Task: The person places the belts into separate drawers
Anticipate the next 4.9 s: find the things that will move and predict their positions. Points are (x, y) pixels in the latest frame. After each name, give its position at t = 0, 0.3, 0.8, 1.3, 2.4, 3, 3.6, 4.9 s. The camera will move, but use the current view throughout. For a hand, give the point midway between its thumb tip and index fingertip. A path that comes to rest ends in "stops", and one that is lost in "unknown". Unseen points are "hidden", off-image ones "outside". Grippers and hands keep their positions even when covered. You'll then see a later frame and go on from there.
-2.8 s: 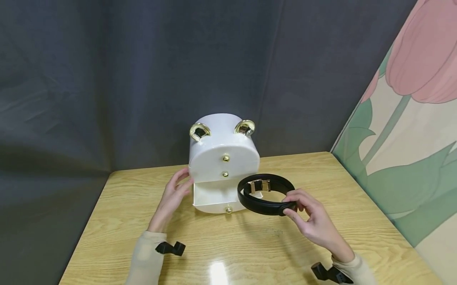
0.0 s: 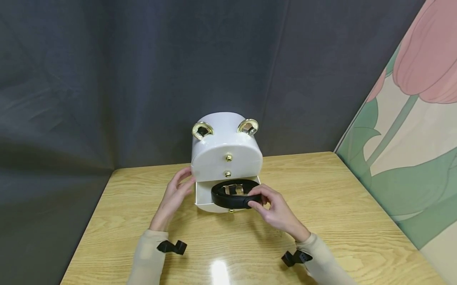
coiled black belt with gold buckle: (236, 194) (235, 193) (234, 192) (233, 192) (232, 192) (230, 190) stops
right hand: (253, 201) (251, 201) (249, 200) (248, 199) (247, 198) (244, 197) stops

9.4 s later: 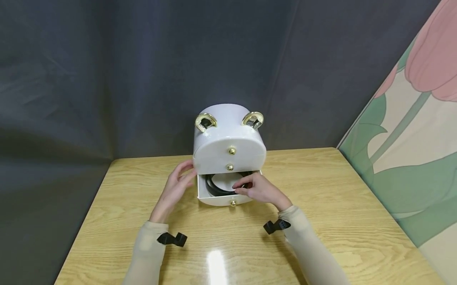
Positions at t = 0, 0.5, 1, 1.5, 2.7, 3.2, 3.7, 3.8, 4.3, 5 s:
right hand: (240, 191) (241, 192) (242, 191) (245, 186) (244, 196) (242, 201) (237, 205) stops

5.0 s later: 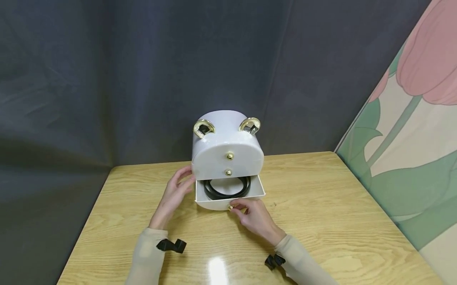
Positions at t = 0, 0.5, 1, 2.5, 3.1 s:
right hand: (236, 209) (236, 207) (236, 205) (236, 200) (235, 198)

